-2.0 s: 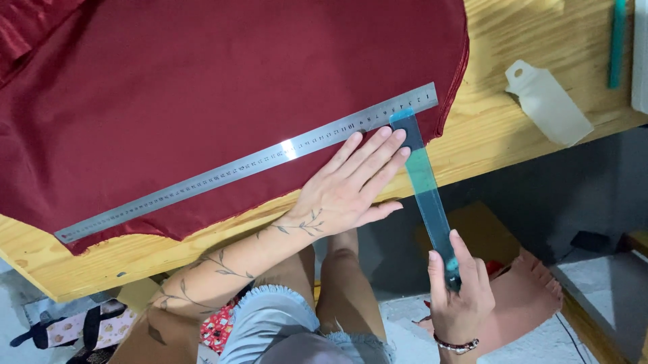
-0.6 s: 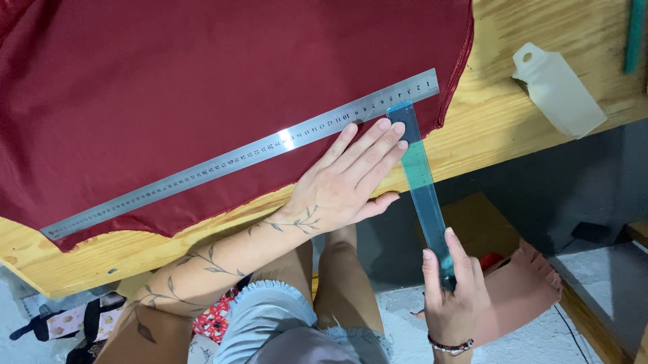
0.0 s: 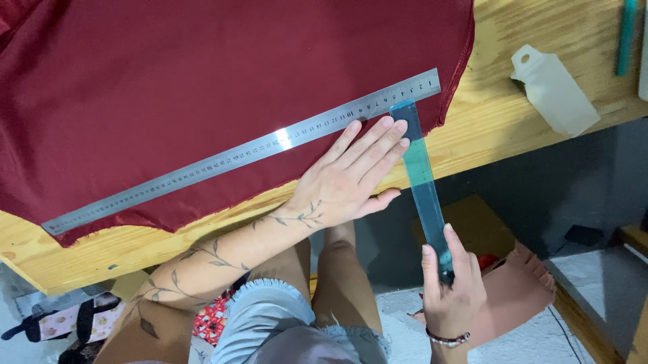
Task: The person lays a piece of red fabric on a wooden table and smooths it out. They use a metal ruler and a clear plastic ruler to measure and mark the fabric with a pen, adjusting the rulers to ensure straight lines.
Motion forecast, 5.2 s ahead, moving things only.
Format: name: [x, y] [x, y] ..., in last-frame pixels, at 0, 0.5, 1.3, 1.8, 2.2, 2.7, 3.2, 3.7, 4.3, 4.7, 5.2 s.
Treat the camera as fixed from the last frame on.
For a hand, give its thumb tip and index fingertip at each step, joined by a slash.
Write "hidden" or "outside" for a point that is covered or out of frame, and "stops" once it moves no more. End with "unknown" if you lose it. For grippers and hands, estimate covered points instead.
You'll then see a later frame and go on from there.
clear blue plastic ruler: [424, 192] [385, 205] [189, 248] [191, 259] [195, 253] [185, 254] [186, 254] [186, 256] [186, 256] [191, 254] [234, 242]
left hand: [403, 188]/[407, 138] [350, 345]/[350, 333] [110, 352]/[114, 356] [113, 280]/[96, 260] [160, 252]/[134, 226] [168, 247]/[144, 219] [170, 248]/[144, 220] [170, 248]/[144, 219] [172, 244]/[139, 219] [157, 248]/[134, 219] [171, 245]/[138, 220]
right hand: [426, 251]/[446, 228] [385, 286]/[407, 269] [203, 308]/[212, 290] [201, 307]/[205, 295] [209, 302]/[208, 289] [212, 299]/[215, 284] [213, 300]/[214, 285] [212, 300]/[214, 285] [209, 302]/[216, 288] [222, 298]/[233, 282] [231, 298]/[241, 283]

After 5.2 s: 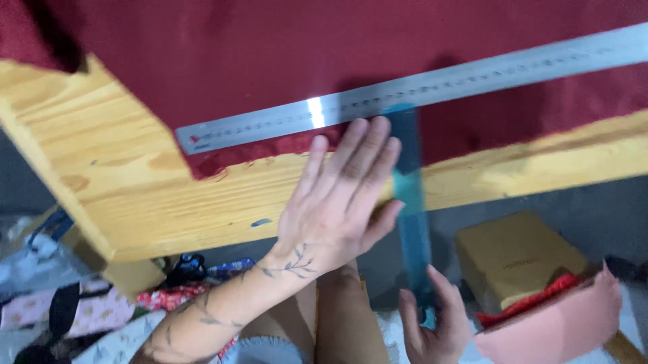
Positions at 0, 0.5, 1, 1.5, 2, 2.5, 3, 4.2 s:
clear blue plastic ruler: [413, 214] [472, 186] [471, 183] [507, 196] [523, 206] [417, 214] [413, 209] [413, 203]
left hand: [402, 196]/[393, 141] [355, 274]/[373, 259] [345, 250]/[358, 252] [370, 213]/[382, 211] [392, 214]/[395, 202] [413, 194]/[404, 143] [418, 198]/[400, 137] [417, 194]/[400, 135]
right hand: [406, 293]/[431, 272] [419, 289]/[454, 275] [427, 289]/[463, 271] [448, 295]/[487, 281] [450, 302]/[487, 290] [410, 291]/[436, 271] [403, 292]/[429, 271] [405, 287]/[431, 268]

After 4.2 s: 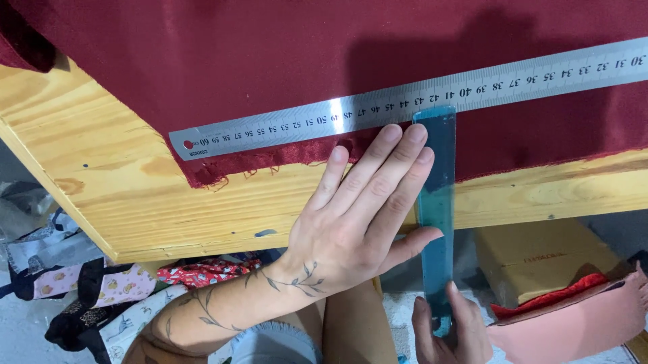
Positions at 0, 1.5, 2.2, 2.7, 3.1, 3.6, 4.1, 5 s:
left hand: [444, 219]/[428, 152] [463, 241]/[448, 159] [458, 244]/[443, 163] [459, 242]/[441, 162] [449, 227]/[433, 157] [446, 225]/[429, 155] stops

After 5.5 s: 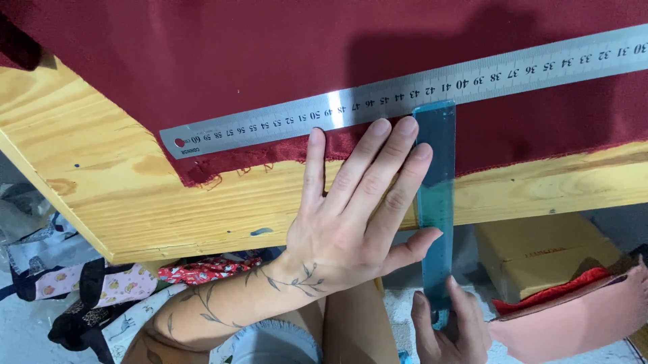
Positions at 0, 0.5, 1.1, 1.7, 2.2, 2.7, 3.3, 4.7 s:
red satin fabric garment: [405, 35] [405, 35] [405, 35] [405, 35] [405, 35] [405, 35] [405, 35] outside
left hand: [443, 222]/[426, 148] [454, 234]/[430, 154] stops

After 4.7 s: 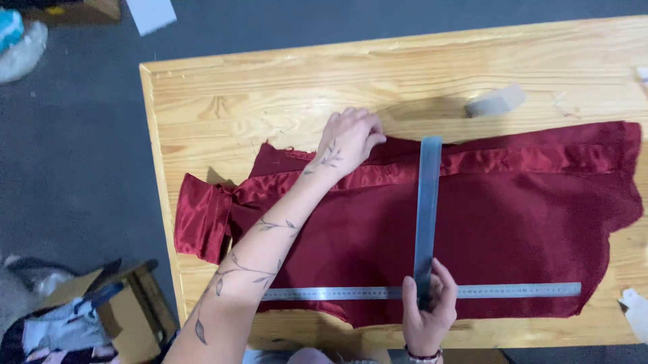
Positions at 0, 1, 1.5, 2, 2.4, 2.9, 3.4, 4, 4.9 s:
clear blue plastic ruler: [427, 220] [366, 169] [365, 176] [367, 159] [368, 156] [367, 156] [367, 155] [370, 162] [342, 214]
red satin fabric garment: [405, 227] [396, 205] stops
left hand: [384, 138]/[377, 137] [336, 132]/[336, 120] [348, 133]/[348, 121] [366, 149]/[371, 135] [364, 147]/[371, 134] [364, 147]/[371, 135] [364, 146]/[370, 135] [365, 144]/[371, 134] [347, 110]/[346, 110]
right hand: [410, 280]/[436, 263] [351, 229]/[374, 207] [347, 234]/[367, 215] [347, 231]/[367, 213] [345, 229]/[366, 214] [343, 228]/[364, 215] [342, 231]/[364, 217] [341, 245]/[363, 235] [346, 260]/[363, 247]

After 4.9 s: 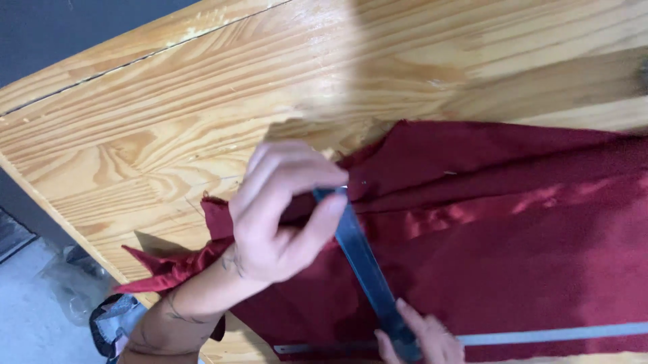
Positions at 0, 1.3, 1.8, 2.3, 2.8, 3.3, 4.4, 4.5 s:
clear blue plastic ruler: [364, 268] [378, 270] stops
red satin fabric garment: [446, 248] [475, 238] [471, 245] [469, 233] [466, 264] [441, 263] [430, 270] [430, 270]
left hand: [339, 195]/[338, 179] [457, 145]/[449, 139] [478, 160]/[450, 147] [472, 146]/[445, 147] [281, 224]/[263, 212] [211, 245]/[213, 243] [294, 272]/[271, 241] [298, 275]/[262, 242]
right hand: [380, 325]/[402, 303] outside outside outside [639, 221]/[619, 217] [395, 231]/[393, 171] [374, 307]/[365, 301] [369, 336]/[358, 337]

